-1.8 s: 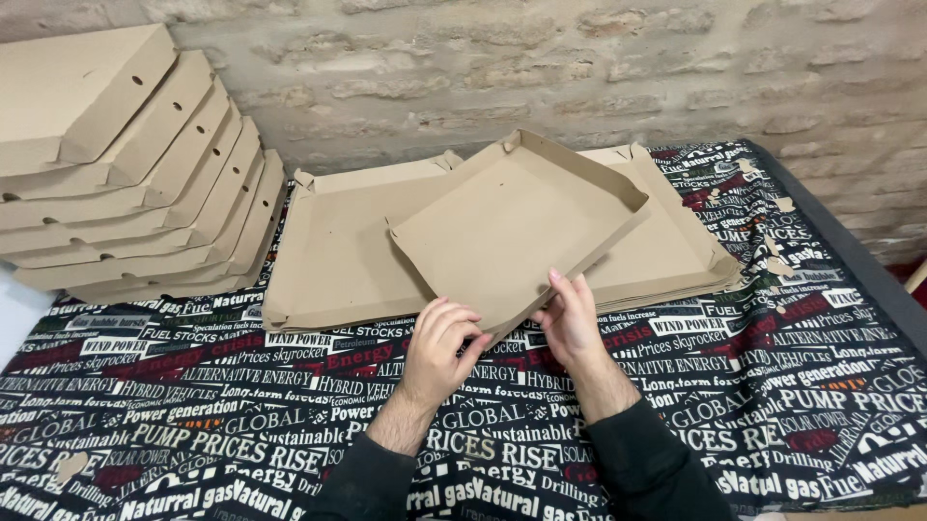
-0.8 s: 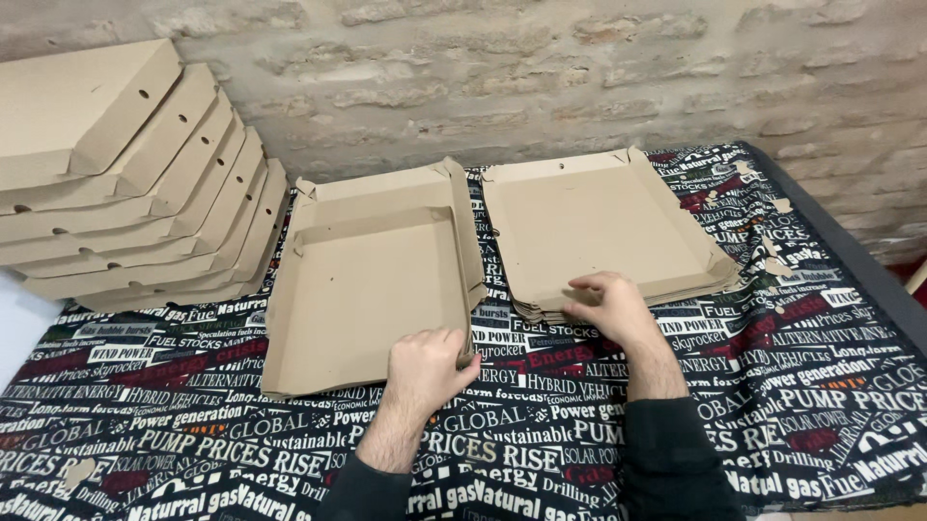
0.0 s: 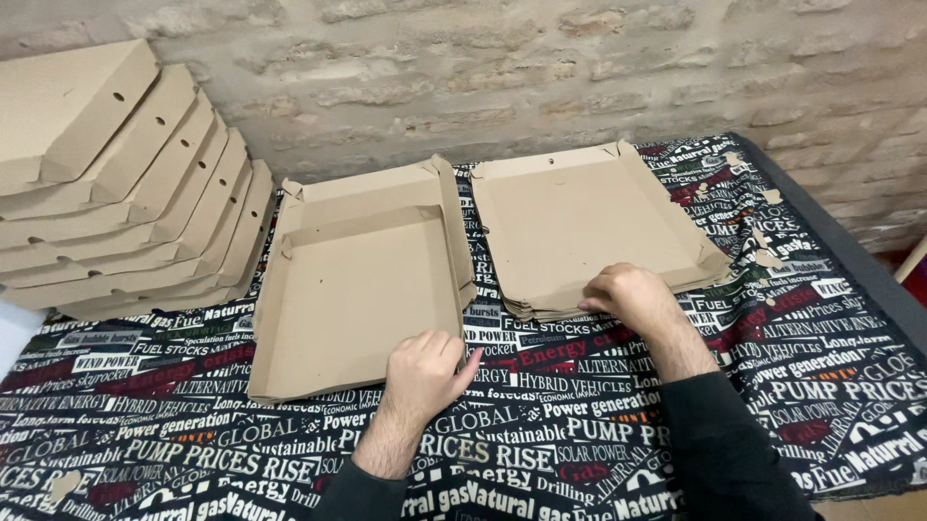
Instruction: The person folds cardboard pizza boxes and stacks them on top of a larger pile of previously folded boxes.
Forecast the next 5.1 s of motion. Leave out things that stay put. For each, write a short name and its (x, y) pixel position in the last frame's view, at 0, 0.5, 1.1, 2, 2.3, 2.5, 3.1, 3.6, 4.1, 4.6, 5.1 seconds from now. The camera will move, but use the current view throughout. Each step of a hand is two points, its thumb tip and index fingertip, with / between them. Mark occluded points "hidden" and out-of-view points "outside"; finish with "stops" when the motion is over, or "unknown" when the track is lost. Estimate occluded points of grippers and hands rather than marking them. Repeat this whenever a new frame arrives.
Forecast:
cardboard pizza box lid: (589, 227) (587, 227) (573, 251) (557, 257) (595, 262) hidden (593, 228) (608, 237) (602, 226) (603, 232) (607, 264)
left hand: (478, 353)/(453, 363) (484, 343)/(465, 356) (511, 301)/(505, 298) (497, 309)/(486, 295) (469, 312)/(453, 300) (454, 315)/(445, 306) (555, 349)/(549, 324) (534, 334)/(529, 332) (531, 328)/(528, 326) (540, 335)/(532, 325) (460, 314)/(462, 309)
right hand: (584, 305)/(587, 295) (585, 293)/(581, 287) (585, 288)/(593, 282) (805, 281)/(777, 267) (740, 269)/(712, 267) (732, 280)/(693, 278) (640, 273)/(647, 268) (643, 268)/(648, 260) (630, 278)/(638, 268) (630, 279)/(637, 267) (735, 268)/(666, 252)

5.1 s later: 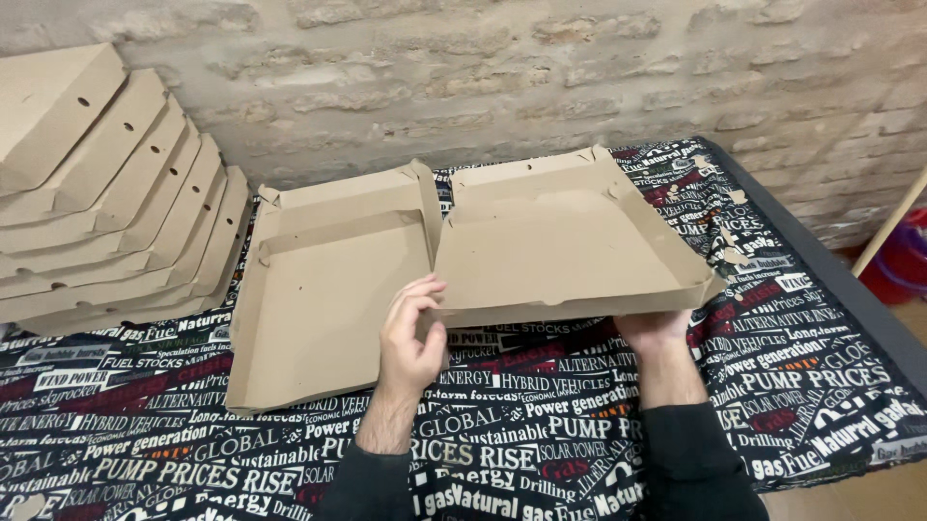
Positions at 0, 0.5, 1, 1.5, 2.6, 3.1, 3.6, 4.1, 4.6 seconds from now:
cardboard pizza box lid: (558, 253) (552, 254) (562, 240) (559, 234) (555, 264) (551, 284) (559, 226) (567, 234) (558, 239)
left hand: (440, 317)/(441, 312) (454, 312)/(449, 278) (515, 340)/(510, 333) (504, 330)/(501, 329) (497, 351)/(476, 316) (467, 360)/(466, 355) (491, 334)/(481, 295) (503, 326)/(498, 299) (508, 331)/(504, 329)
right hand: (703, 266)/(639, 252) (653, 251)/(626, 242) (627, 267)/(622, 264) (620, 271)/(614, 265) (675, 250)/(639, 248) (669, 249)/(641, 249) (626, 259)/(614, 262) (605, 267)/(602, 270) (614, 269)/(609, 278)

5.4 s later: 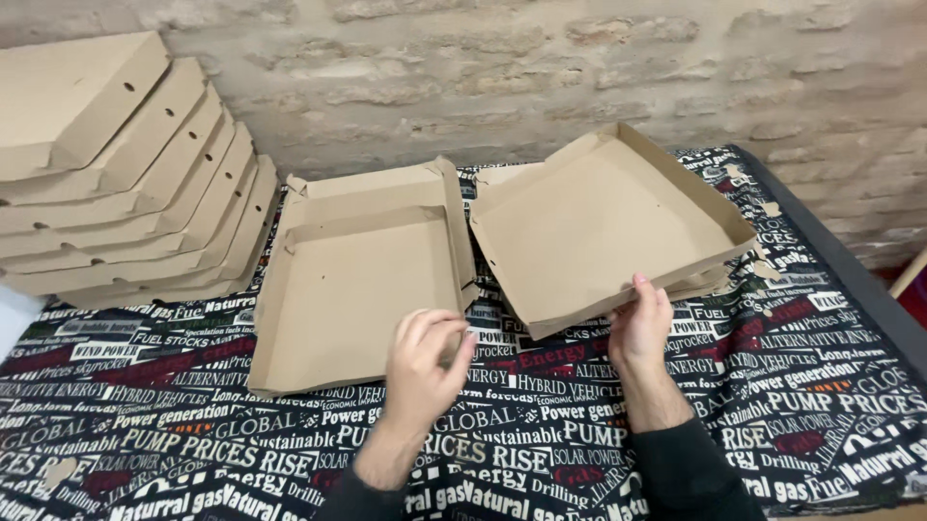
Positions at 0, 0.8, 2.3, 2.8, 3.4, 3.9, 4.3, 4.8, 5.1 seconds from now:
cardboard pizza box bottom tray: (366, 300) (363, 299) (345, 360) hidden hidden hidden hidden hidden hidden
cardboard pizza box lid: (601, 229) (529, 116) (335, 281) (357, 285) (366, 286) (370, 283) (365, 289) (372, 280) (375, 276)
left hand: (473, 335)/(468, 328) (313, 386)/(266, 358) (310, 375)/(278, 357) (294, 389)/(249, 334) (300, 393)/(267, 340) (266, 373)/(266, 339) (263, 368)/(266, 354) (265, 381)/(269, 364) (338, 413)/(325, 393)
right hand: (642, 276)/(641, 282) (559, 152)/(563, 138) (345, 351)/(332, 321) (369, 377)/(349, 335) (476, 342)/(477, 321) (487, 312)/(483, 318) (466, 317)/(471, 325) (493, 295)/(497, 299) (522, 279)/(515, 272)

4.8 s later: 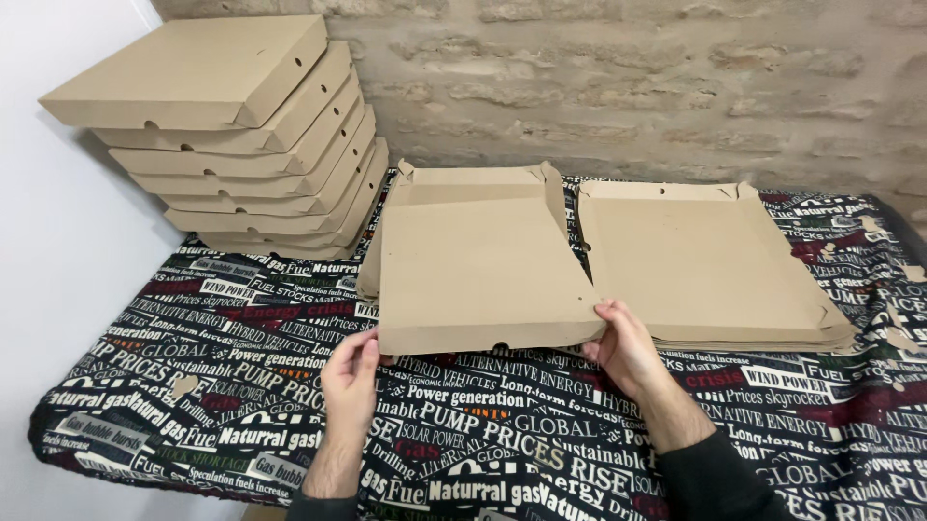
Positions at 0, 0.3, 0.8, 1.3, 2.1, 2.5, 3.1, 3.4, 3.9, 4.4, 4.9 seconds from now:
cardboard pizza box lid: (482, 271) (491, 267) (493, 252) (495, 252) (494, 247) (509, 215) (434, 214) (235, 64) (144, 53) (177, 32) (190, 34)
cardboard pizza box bottom tray: (475, 184) (475, 184) (475, 184) (475, 184) (475, 184) (475, 184) (475, 184) (475, 184) (475, 184) (475, 184) (470, 238)
left hand: (374, 345)/(377, 330) (450, 389)/(437, 368) (494, 396)/(466, 359) (488, 383)/(470, 369) (489, 377)/(470, 360) (426, 314)/(402, 302) (399, 308)/(384, 330) (137, 145)/(107, 142) (74, 91)/(66, 113) (146, 70)/(75, 78) (507, 321)/(508, 298)
right hand: (596, 307)/(598, 312) (629, 297)/(621, 289) (635, 298)/(624, 293) (635, 298)/(622, 293) (633, 297)/(620, 294) (632, 304)/(634, 289) (614, 327)/(589, 309) (595, 331)/(576, 340) (564, 364)/(552, 380) (547, 377)/(543, 390) (535, 382)/(537, 391)

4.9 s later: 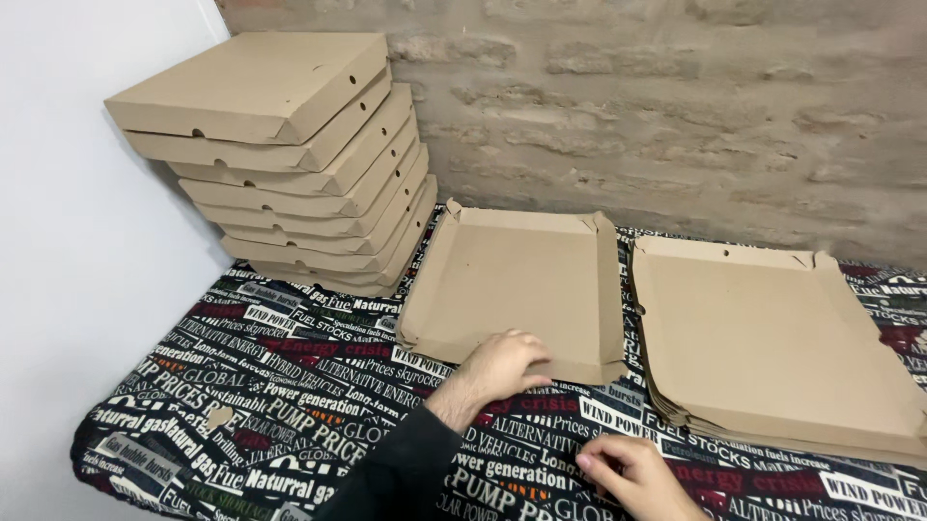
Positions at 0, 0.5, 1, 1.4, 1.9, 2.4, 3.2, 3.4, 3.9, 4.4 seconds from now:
cardboard pizza box bottom tray: (516, 289) (533, 296) (588, 321) (663, 387) (754, 404) (755, 397) (728, 376) (695, 388) (653, 356) (755, 357)
left hand: (551, 386)/(553, 359) (539, 354)/(535, 350) (541, 346)/(542, 342) (579, 424)/(555, 402) (597, 464)/(582, 419) (612, 417)/(606, 413) (523, 361)/(505, 364) (490, 356)/(482, 364) (549, 385)/(522, 339) (616, 431)/(614, 429)
right hand: (578, 460)/(579, 469) (580, 446)/(582, 450) (647, 398)/(662, 374) (651, 413)/(683, 367) (662, 415)/(662, 368) (653, 418)/(652, 375) (684, 393)/(679, 396) (798, 382)/(725, 375) (728, 377)/(708, 374) (722, 374)/(719, 368)

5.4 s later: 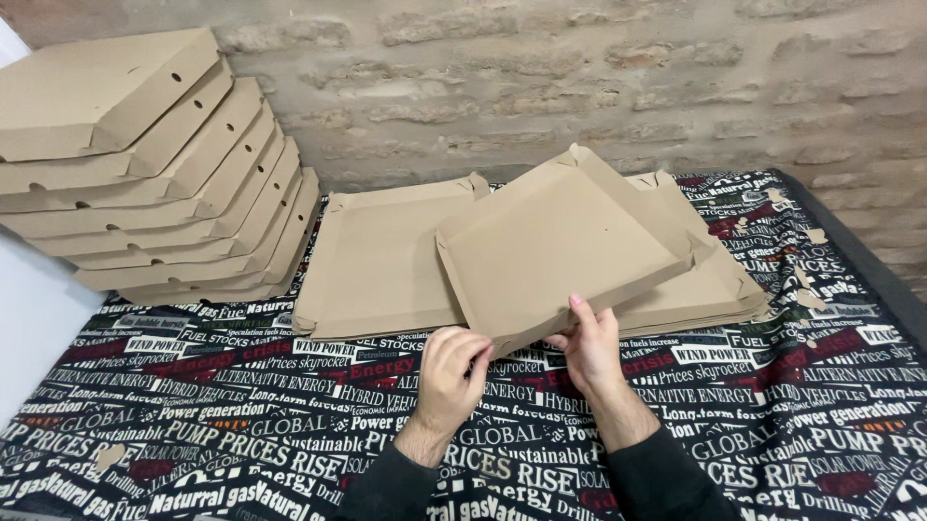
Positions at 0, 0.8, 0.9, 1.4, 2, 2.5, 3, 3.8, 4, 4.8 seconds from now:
cardboard pizza box bottom tray: (558, 249) (528, 293) (524, 296) (537, 275) (546, 270) (552, 265) (554, 253) (554, 268) (553, 263) (538, 297)
left hand: (492, 349)/(489, 342) (411, 339)/(408, 333) (408, 338)/(408, 327) (526, 387)/(510, 360) (513, 372)/(506, 375) (514, 367)/(505, 371) (515, 367)/(509, 370) (522, 374)/(499, 331) (520, 370)/(499, 331) (447, 354)/(440, 354)
right hand: (573, 297)/(575, 301) (649, 277)/(612, 299) (626, 273)/(605, 293) (587, 280)/(589, 281) (591, 282)/(597, 283) (593, 282)/(600, 282) (583, 287)/(595, 280) (603, 289)/(601, 288) (585, 293)/(593, 288) (651, 275)/(613, 289)

